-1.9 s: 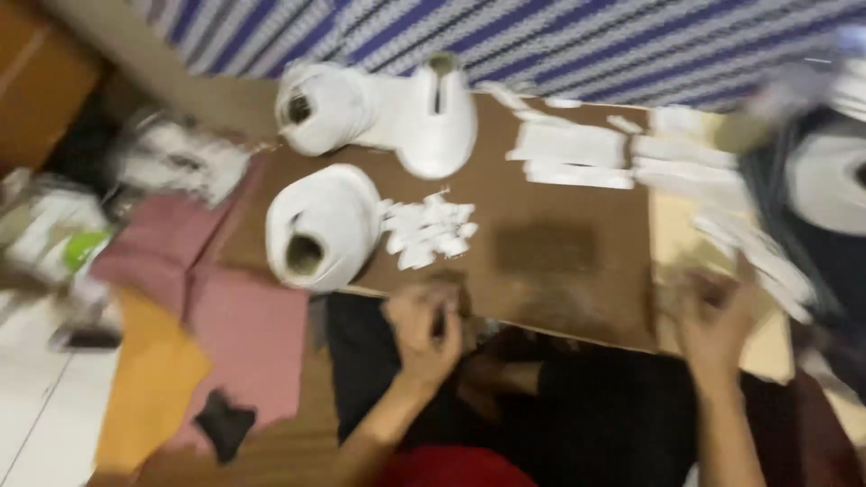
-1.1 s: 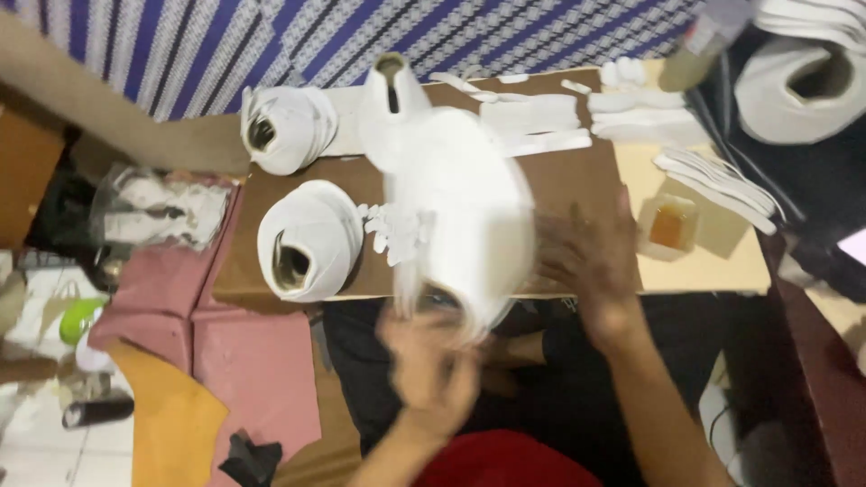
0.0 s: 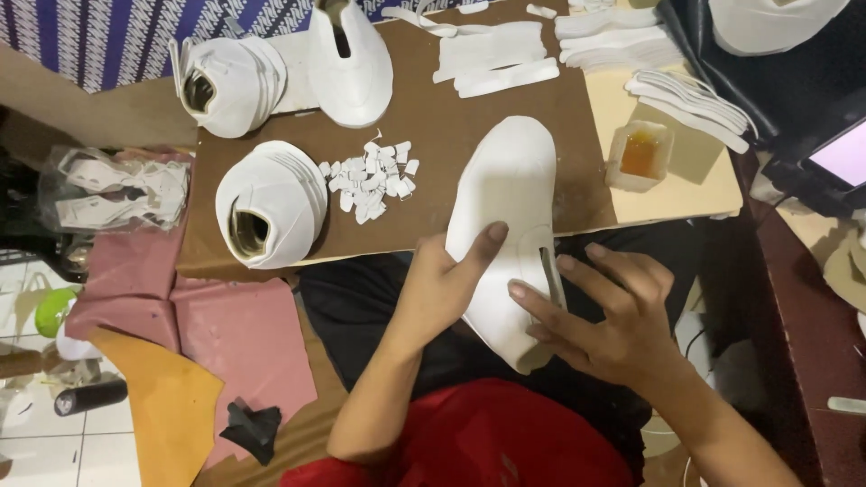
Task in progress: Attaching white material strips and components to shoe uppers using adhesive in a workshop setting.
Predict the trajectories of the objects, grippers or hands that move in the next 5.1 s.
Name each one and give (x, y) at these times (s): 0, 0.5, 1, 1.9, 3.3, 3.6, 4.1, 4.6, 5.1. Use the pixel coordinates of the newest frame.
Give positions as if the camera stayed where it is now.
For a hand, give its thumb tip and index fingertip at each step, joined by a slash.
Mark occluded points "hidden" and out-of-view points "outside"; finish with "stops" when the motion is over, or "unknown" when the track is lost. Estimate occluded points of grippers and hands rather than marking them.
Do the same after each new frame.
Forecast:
white shoe upper: (506, 241) (509, 249) (513, 262) (455, 229) (455, 218) (461, 222) (462, 228) (439, 232) (463, 314)
left hand: (509, 221)/(485, 281) (506, 231)/(492, 286) (508, 246)/(506, 292) (439, 272)/(446, 227) (469, 305)/(476, 271) (470, 312)/(478, 272) (469, 318)/(477, 277) (416, 296)/(459, 241) (410, 260)/(480, 249)
right hand: (530, 326)/(514, 299) (535, 341)/(520, 313) (529, 349)/(509, 327) (637, 190)/(660, 159) (527, 325)/(511, 289) (524, 330)/(508, 295) (528, 337)/(509, 301) (540, 295)/(571, 225) (581, 265)/(574, 233)

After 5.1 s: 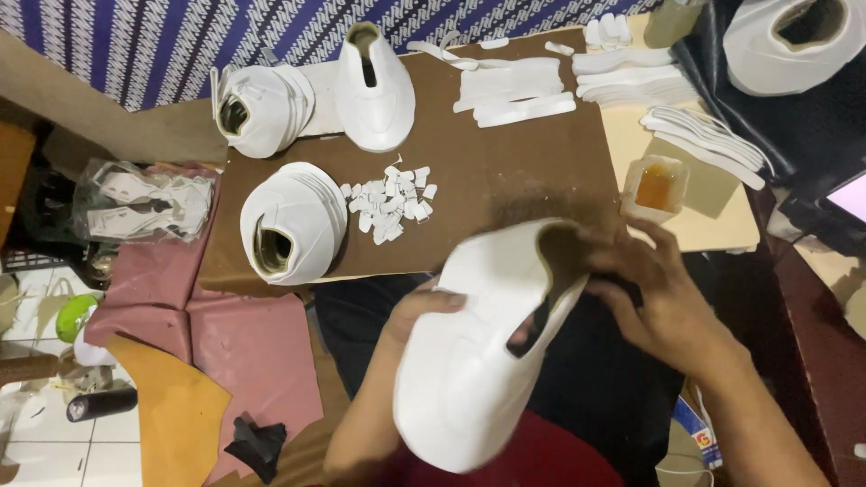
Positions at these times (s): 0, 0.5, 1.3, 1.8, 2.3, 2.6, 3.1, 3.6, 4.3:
white shoe upper: (480, 338) (501, 303) (510, 324) (506, 318) (480, 274) (476, 281) (487, 289) (507, 312) (507, 329)
left hand: (430, 284)/(499, 275) (489, 296)/(505, 278) (493, 307)/(511, 294) (473, 287)/(486, 275) (430, 262)/(450, 247) (440, 268)/(459, 258) (467, 286)/(483, 279) (489, 312)/(507, 306) (467, 303)/(484, 288)
right hand: (600, 294)/(593, 262) (546, 334)/(539, 294) (543, 333)/(535, 294) (625, 302)/(619, 264) (643, 201)/(656, 205) (664, 203)/(677, 199) (636, 260)/(642, 256) (538, 355)/(528, 312) (616, 354)/(594, 320)

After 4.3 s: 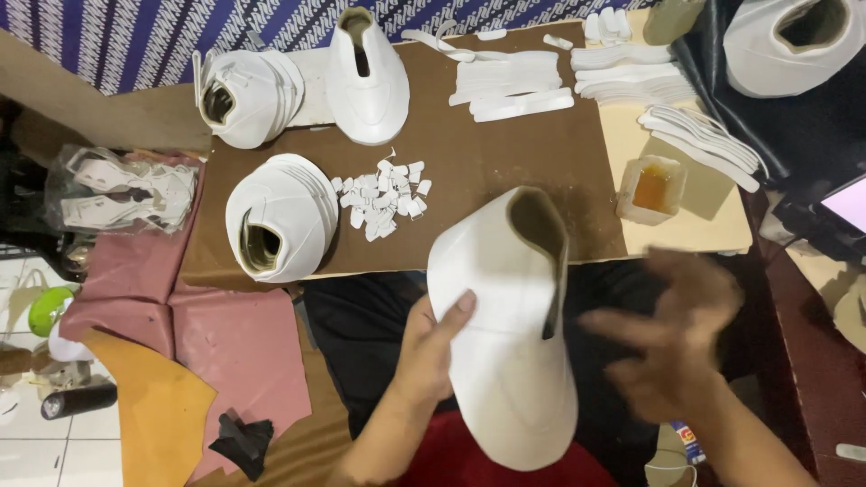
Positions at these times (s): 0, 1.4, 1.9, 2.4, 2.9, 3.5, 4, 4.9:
white shoe upper: (503, 325) (501, 206) (439, 63) (444, 79) (442, 74) (445, 87) (435, 103) (435, 103)
left hand: (464, 299)/(481, 283) (405, 234)/(458, 233) (404, 263)/(427, 251) (393, 271)/(411, 259) (415, 277)/(430, 268) (448, 255)/(462, 248) (489, 181)/(491, 174) (492, 128)/(501, 132)
right hand: (615, 352)/(593, 317) (546, 252)/(562, 204) (448, 89)/(440, 47) (440, 118)/(423, 91) (427, 103)/(412, 66) (442, 124)/(429, 82) (523, 89)/(527, 37) (525, 124)/(509, 81)

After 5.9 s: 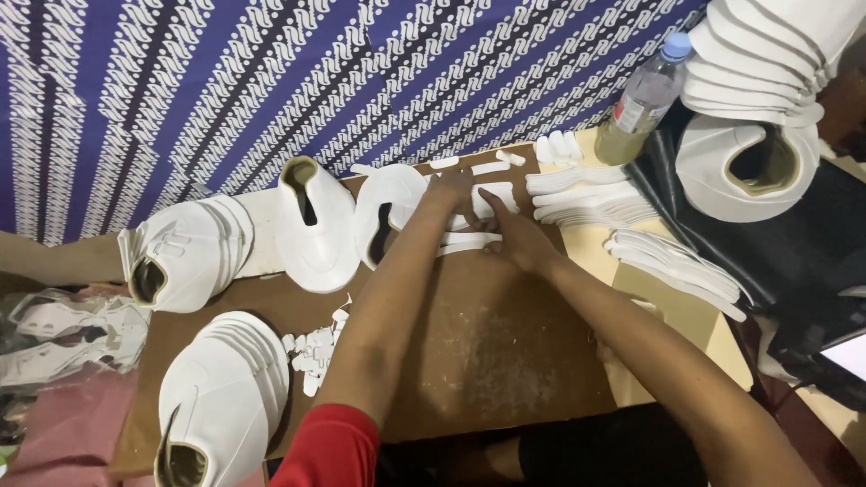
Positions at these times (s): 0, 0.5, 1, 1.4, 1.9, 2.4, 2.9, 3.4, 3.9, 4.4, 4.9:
white shoe upper: (388, 210) (388, 210) (388, 210) (388, 210) (388, 210) (388, 210) (388, 210) (388, 210) (388, 210) (401, 226) (398, 247)
thick bundle of white strips: (484, 202) (481, 203) (484, 196) (490, 143) (642, 244) (547, 389) (536, 435) (530, 397) (499, 482) stops
small bunch of white strips: (471, 242) (470, 236) (477, 246) (564, 309) (736, 475) outside (537, 418) (506, 430) (505, 424) (523, 468) (523, 468)
left hand: (474, 227)/(467, 174) (472, 226)/(468, 187) (476, 210)/(466, 200) (493, 151)/(477, 133) (584, 218)/(572, 175) (521, 354)/(513, 330) (518, 379)/(525, 341) (517, 357)/(522, 316) (498, 332)/(496, 300) (401, 271)/(391, 263) (418, 297)/(385, 270)
right hand: (483, 250)/(479, 193) (490, 240)/(489, 188) (504, 239)/(497, 186) (578, 287)/(568, 218) (700, 412)/(768, 321) outside/(721, 413) (545, 361)/(574, 282) (534, 399)/(525, 349) (532, 392)/(524, 355) (530, 424)/(548, 363) (613, 404)/(647, 359)

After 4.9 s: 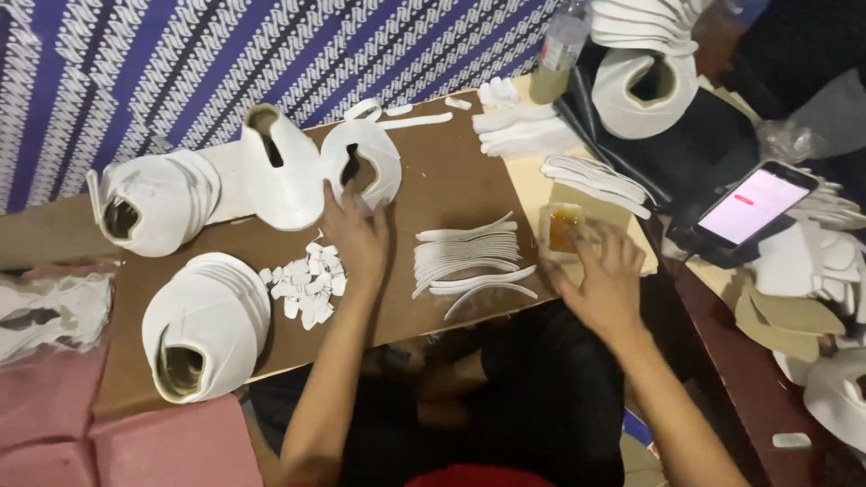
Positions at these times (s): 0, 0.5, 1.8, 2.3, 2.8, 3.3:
white shoe upper: (363, 162) (336, 187) stops
white shoe upper: (203, 331) (203, 331) (337, 296) (444, 304) (413, 319) (424, 325)
left hand: (383, 204)/(353, 182) (263, 393)/(251, 383) (361, 412)/(352, 411) (367, 389)/(343, 327) (376, 349)/(399, 375) (398, 361)/(414, 386)
right hand: (546, 265)/(568, 228) (560, 254)/(560, 244) (576, 256)/(585, 238) (505, 293)/(533, 215) (486, 391)/(477, 357) (459, 428)/(441, 402)

